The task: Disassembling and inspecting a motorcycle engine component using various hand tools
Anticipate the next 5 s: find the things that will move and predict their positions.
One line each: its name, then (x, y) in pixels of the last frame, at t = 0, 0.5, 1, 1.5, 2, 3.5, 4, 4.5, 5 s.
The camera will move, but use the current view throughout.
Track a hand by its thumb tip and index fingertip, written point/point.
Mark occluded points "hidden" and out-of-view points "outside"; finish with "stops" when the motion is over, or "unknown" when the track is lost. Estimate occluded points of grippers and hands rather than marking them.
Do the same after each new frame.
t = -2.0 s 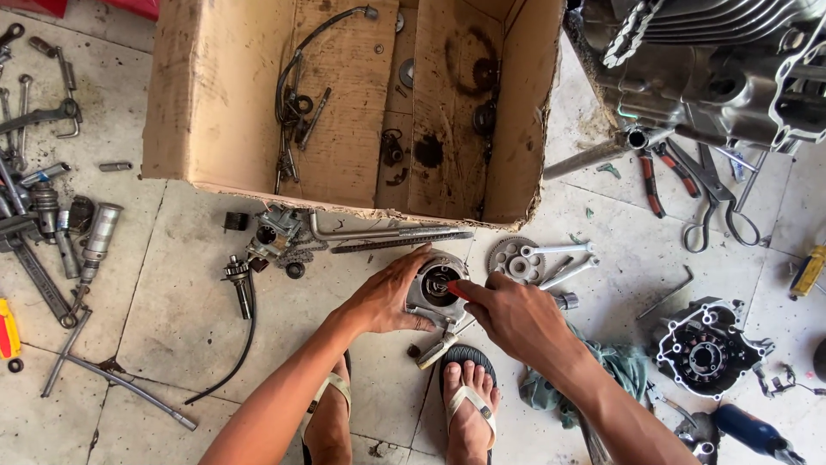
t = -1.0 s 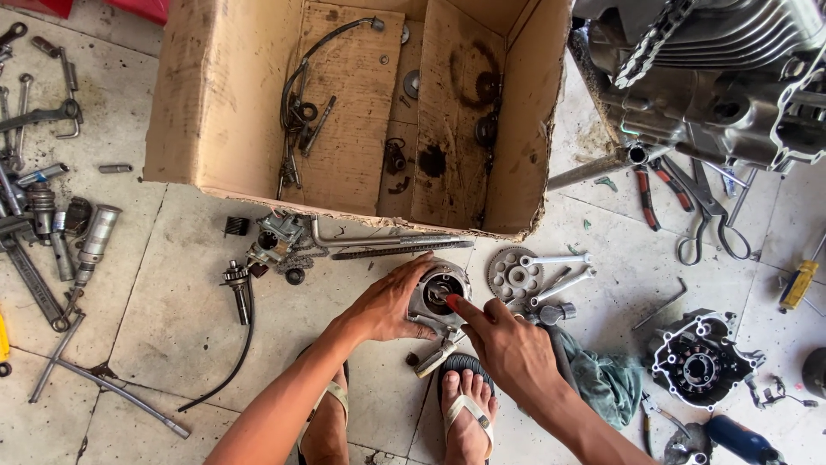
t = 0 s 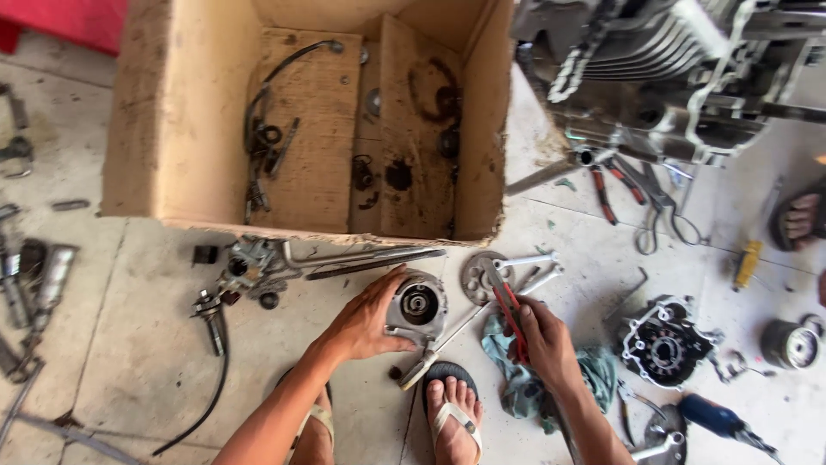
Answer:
red utility knife: (508, 314) (540, 293) (552, 287) (566, 285) stops
left hand: (414, 349)/(403, 272) (410, 349)/(400, 274) (419, 351)/(403, 276) (413, 359)/(393, 283) (311, 239)/(299, 224) (296, 258)/(277, 226) (289, 254)/(275, 221) (284, 255)/(275, 220) (285, 261)/(274, 229)
right hand: (523, 312)/(510, 305) (549, 304)/(535, 305) (563, 301)/(576, 290) (487, 326)/(486, 306) (448, 215)/(416, 180) (399, 176)/(412, 182) (371, 209)/(377, 214) (363, 215)/(372, 224) (361, 209)/(370, 218)

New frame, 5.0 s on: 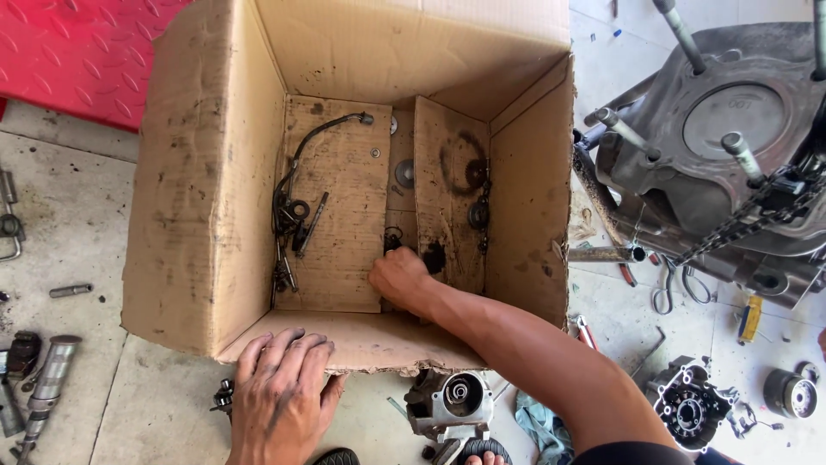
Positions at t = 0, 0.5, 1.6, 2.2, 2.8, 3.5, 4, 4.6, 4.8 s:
silver cylinder head with round opening: (452, 402) (452, 402) (464, 397) (462, 394) (455, 380) stops
left hand: (340, 377)/(327, 344) (345, 368)/(326, 346) (454, 407)/(449, 382) (454, 409)/(447, 382) (467, 424)/(480, 411) (430, 357)/(383, 335) (256, 181)/(218, 103) (282, 178)/(216, 102) (284, 180)/(220, 107)
right hand: (388, 272)/(399, 281) (487, 409)/(475, 404) (473, 390)/(471, 373) (475, 392)/(470, 377) (537, 351)/(530, 345) (352, 237)/(329, 224) (340, 261)/(325, 253) (320, 214)/(318, 209) (310, 208)/(314, 206)

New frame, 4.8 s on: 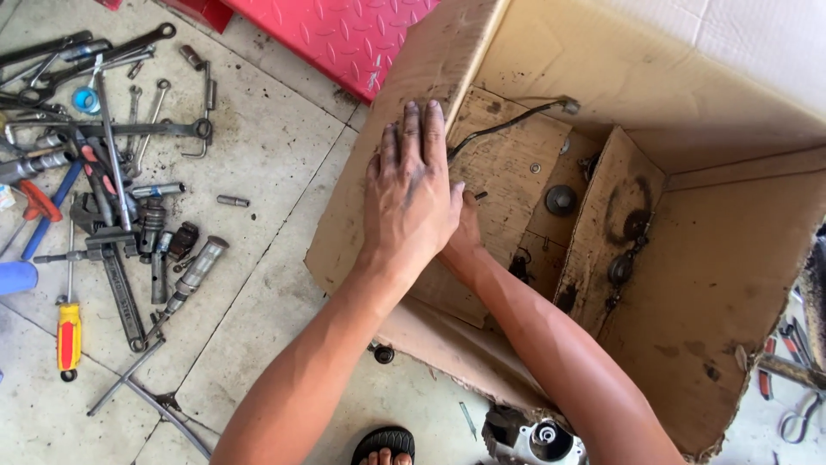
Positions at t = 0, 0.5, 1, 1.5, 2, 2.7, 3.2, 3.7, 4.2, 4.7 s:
silver cylinder head with round opening: (536, 439) (536, 439) (536, 439) (543, 415) (570, 458) (567, 455) outside (572, 451) (566, 442) (562, 442)
small dark bolt: hidden (583, 322) outside outside hidden hidden hidden hidden hidden hidden
left hand: (454, 183)/(433, 98) (457, 175)/(444, 104) (565, 420)/(568, 411) (515, 454)/(549, 384) outside/(583, 418) (510, 463)/(566, 416) outside/(586, 440) outside/(573, 426) outside/(567, 418) outside/(560, 418)
right hand: (438, 206)/(440, 204) (591, 326)/(590, 299) outside outside (595, 457)/(586, 447) (598, 454)/(593, 454) (605, 461)/(598, 457) (595, 464)/(591, 447) (684, 441)/(706, 430) (680, 440)/(679, 441)

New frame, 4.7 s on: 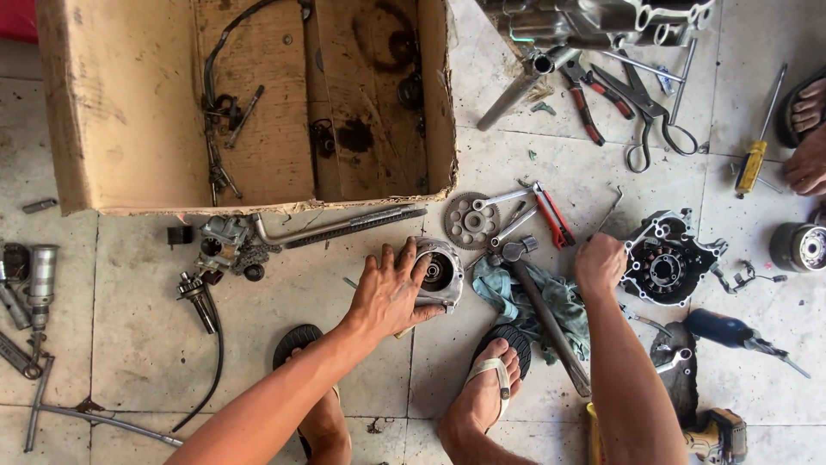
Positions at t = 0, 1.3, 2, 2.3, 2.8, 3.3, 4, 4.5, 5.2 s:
L-shaped hex key: (607, 214) (489, 274) (468, 262) (464, 262) (449, 257) (441, 252) (455, 258) (445, 258) (444, 259)
right hand: (590, 247)/(592, 248) (465, 264)/(468, 261) (452, 264)/(448, 258) (446, 263)/(443, 256) (441, 260)/(436, 252) (443, 260)/(436, 252) (452, 256)/(449, 254) (444, 257)/(440, 253) (442, 258)/(437, 254)

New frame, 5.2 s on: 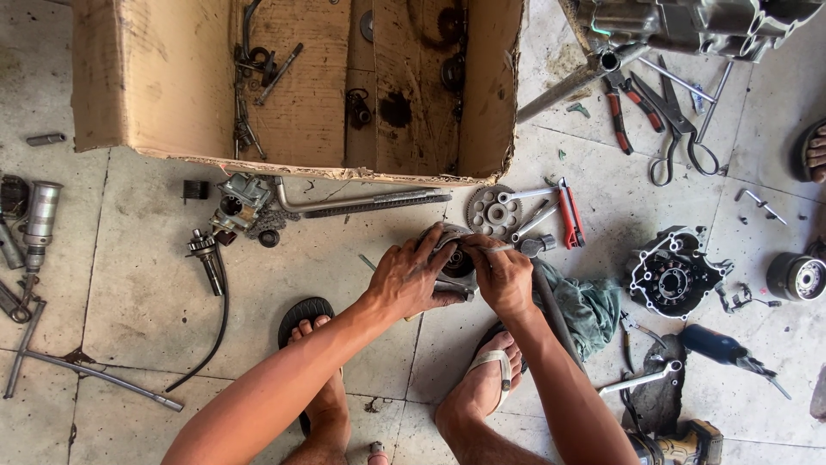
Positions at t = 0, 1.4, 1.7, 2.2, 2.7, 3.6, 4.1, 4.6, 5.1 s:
L-shaped hex key: (489, 249) (489, 256) (487, 255) (490, 254) (492, 249) (500, 232) (495, 239) (490, 239) (486, 242)
left hand: (457, 297)/(453, 243) (457, 297)/(453, 243) (458, 296)/(453, 242) (461, 295)/(452, 245) (461, 295)/(452, 245) (471, 262)/(465, 228) (466, 243)/(473, 239) (469, 246)/(473, 240) (464, 251)/(466, 226)
right hand: (468, 246)/(465, 242) (467, 246)/(470, 243) (470, 245)/(467, 240) (472, 244)/(476, 244) (466, 244)/(478, 239) (487, 241)/(475, 212) (482, 235)/(506, 253) (484, 240)/(468, 224) (488, 259)/(483, 227)

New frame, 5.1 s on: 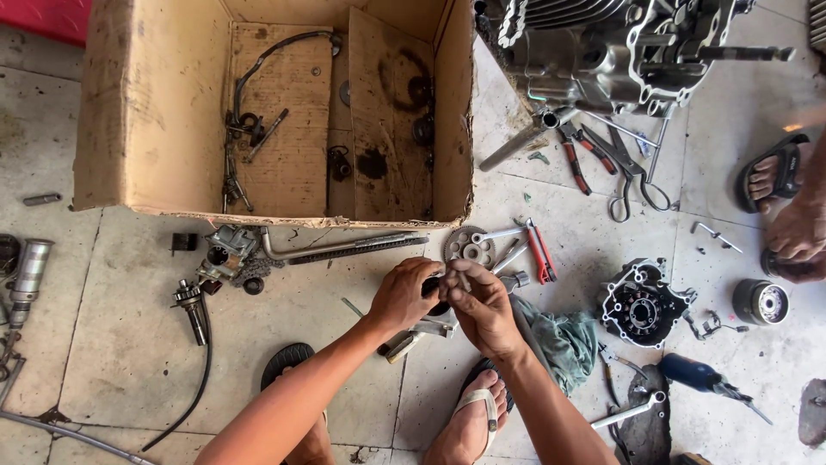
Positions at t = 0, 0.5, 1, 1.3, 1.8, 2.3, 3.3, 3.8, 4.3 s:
silver cylinder head with round opening: (435, 307) (438, 305) (437, 305) (441, 305) (434, 300) (435, 300) (441, 287) (439, 293) (434, 295)
L-shaped hex key: (458, 278) (452, 285) (458, 288) (464, 283) (460, 278) (470, 295) (484, 275) (467, 267) (467, 311)
left hand: (442, 290)/(443, 267) (443, 294)/(444, 270) (443, 292)/(446, 270) (447, 290)/(447, 269) (447, 321)/(434, 279) (446, 323)/(432, 283) (443, 325)/(439, 266) (432, 336)/(443, 274) (420, 330)/(444, 276)
right hand: (461, 293)/(455, 265) (479, 261)/(461, 254) (456, 295)/(455, 283) (486, 264)/(468, 247) (459, 269)/(468, 291) (450, 300)/(451, 289) (460, 272)/(481, 287) (472, 281)/(461, 256) (466, 327)/(454, 307)

